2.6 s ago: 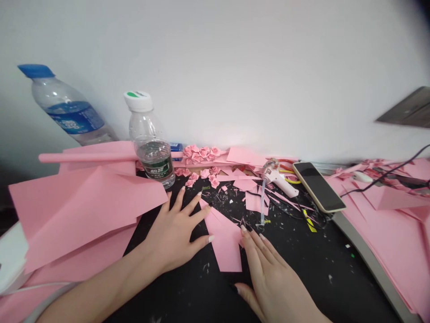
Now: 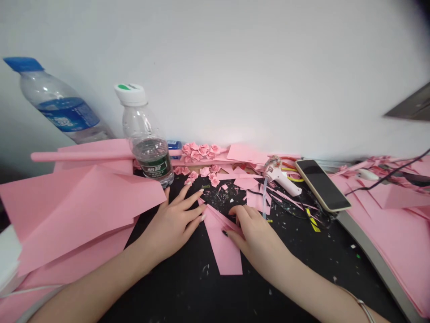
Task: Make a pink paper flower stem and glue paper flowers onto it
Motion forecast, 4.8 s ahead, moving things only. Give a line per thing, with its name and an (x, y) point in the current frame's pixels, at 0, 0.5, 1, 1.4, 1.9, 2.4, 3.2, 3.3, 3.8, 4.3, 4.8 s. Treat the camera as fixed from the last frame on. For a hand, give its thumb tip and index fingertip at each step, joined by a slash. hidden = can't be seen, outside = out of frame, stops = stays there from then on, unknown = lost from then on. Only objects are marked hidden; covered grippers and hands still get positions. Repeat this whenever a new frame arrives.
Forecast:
folded pink paper: (224, 240) (226, 242) (225, 208) (217, 202) (215, 204) (221, 222) (237, 243) (239, 246) (241, 246) (239, 250) (236, 252)
left hand: (200, 215)/(207, 207) (201, 219)/(208, 210) (201, 210)/(197, 230) (211, 216)/(210, 230) (216, 222)/(220, 235) (211, 222)/(205, 241) (203, 226)/(211, 230) (204, 225)/(210, 229) (201, 216)/(208, 212) (201, 213)/(208, 213) (201, 212)/(207, 213)
right hand: (230, 228)/(231, 219) (232, 223)/(235, 228) (237, 184)/(240, 171) (218, 211)/(222, 223) (218, 213)/(225, 226) (229, 232)/(211, 220) (219, 227)/(219, 230) (219, 227)/(222, 235) (225, 222)/(230, 231) (225, 225)/(232, 233) (224, 225)/(228, 234)

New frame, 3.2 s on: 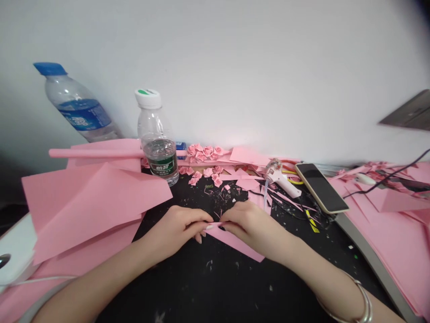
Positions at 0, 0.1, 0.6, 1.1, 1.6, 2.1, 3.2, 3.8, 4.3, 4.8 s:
folded pink paper: (239, 240) (242, 242) (243, 242) (241, 245) (239, 247) (236, 250) (236, 255) stops
left hand: (208, 222)/(215, 227) (208, 221)/(214, 226) (205, 213)/(211, 210) (206, 210)/(212, 210) (206, 209)/(211, 210) (203, 208)/(210, 209) (212, 209)/(207, 216) (211, 208)/(208, 217) stops
right hand: (223, 224)/(222, 227) (223, 223)/(225, 232) (228, 219)/(233, 228) (228, 223)/(234, 230) (227, 222)/(231, 231) (228, 224)/(232, 234) stops

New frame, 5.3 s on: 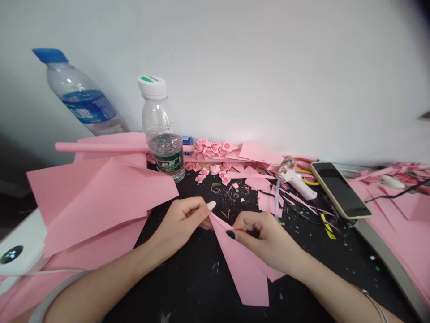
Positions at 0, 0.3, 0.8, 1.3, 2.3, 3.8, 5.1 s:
folded pink paper: (246, 263) (251, 265) (253, 276) (250, 235) (247, 188) (213, 216) (206, 217)
left hand: (216, 204)/(208, 222) (215, 203)/(211, 227) (224, 234)/(221, 243) (216, 210)/(203, 221) (220, 213)/(215, 220) (222, 253)/(238, 244) (221, 256)/(238, 242)
right hand: (233, 231)/(243, 242) (234, 230)/(244, 239) (231, 240)/(246, 249) (256, 213)/(274, 226) (238, 207)/(237, 221) (238, 222)/(246, 231) (231, 219)/(208, 208)

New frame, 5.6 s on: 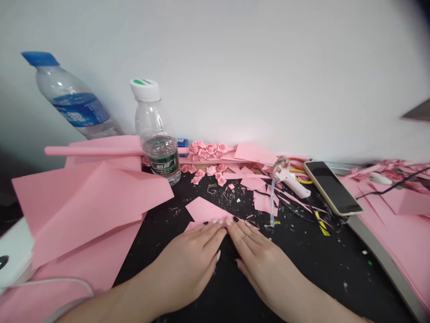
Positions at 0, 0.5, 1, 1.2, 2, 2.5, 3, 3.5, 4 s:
folded pink paper: (209, 215) (215, 216) (218, 219) stops
left hand: (215, 252)/(231, 231) (211, 242)/(218, 231) (214, 240)/(219, 233) (213, 238)/(218, 232) (219, 222)/(235, 223) (221, 226)/(242, 227) (229, 228)/(241, 226) stops
right hand: (244, 253)/(226, 227) (246, 244)/(232, 231) (249, 217)/(241, 217) (252, 218)/(245, 222) (249, 223)/(246, 224) (254, 221)/(248, 225) (260, 224)/(255, 231) (254, 222)/(253, 228) (263, 223)/(259, 229)

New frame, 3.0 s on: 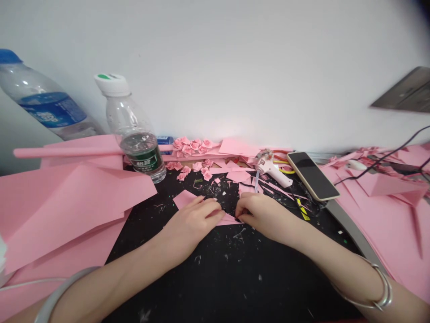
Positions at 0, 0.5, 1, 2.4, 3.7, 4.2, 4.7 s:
left hand: (213, 219)/(225, 217) (215, 219)/(225, 217) (214, 219)/(225, 218) (213, 218)/(225, 218) (212, 217)/(220, 218) (205, 224)/(221, 218) (202, 233)/(223, 222)
right hand: (244, 213)/(239, 221) (238, 212)/(237, 217) (246, 212)/(242, 218) (248, 214)/(242, 220) (244, 231)/(232, 222) (243, 237)/(231, 225) (259, 245)/(239, 226)

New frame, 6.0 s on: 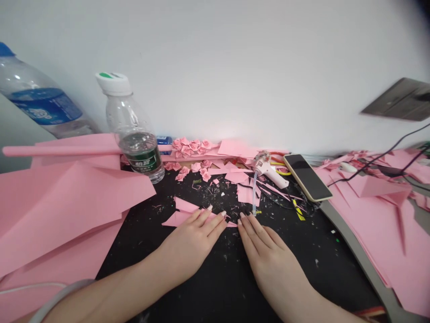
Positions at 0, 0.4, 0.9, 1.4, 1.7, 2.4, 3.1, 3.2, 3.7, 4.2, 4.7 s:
folded pink paper: (193, 214) (194, 213) (200, 215) (203, 217) (202, 217) (201, 216) (201, 217) (201, 216) (197, 214) (199, 215) (201, 216)
left hand: (207, 236)/(227, 223) (207, 236)/(226, 222) (208, 226)/(215, 214) (204, 224)/(210, 217) (198, 224)/(209, 217) (203, 230)/(211, 213) (186, 224)/(195, 206) (186, 226)/(199, 209) (186, 233)/(199, 220) (186, 238)/(201, 219) (192, 234)/(201, 223)
right hand: (256, 244)/(238, 225) (243, 246)/(235, 228) (241, 242)/(230, 223) (243, 242)/(230, 222) (233, 235)/(218, 217) (224, 235)/(213, 220) (228, 237)/(213, 220) (226, 237)/(213, 219) (202, 249)/(201, 215) (209, 248)/(210, 214) (227, 220)/(226, 222)

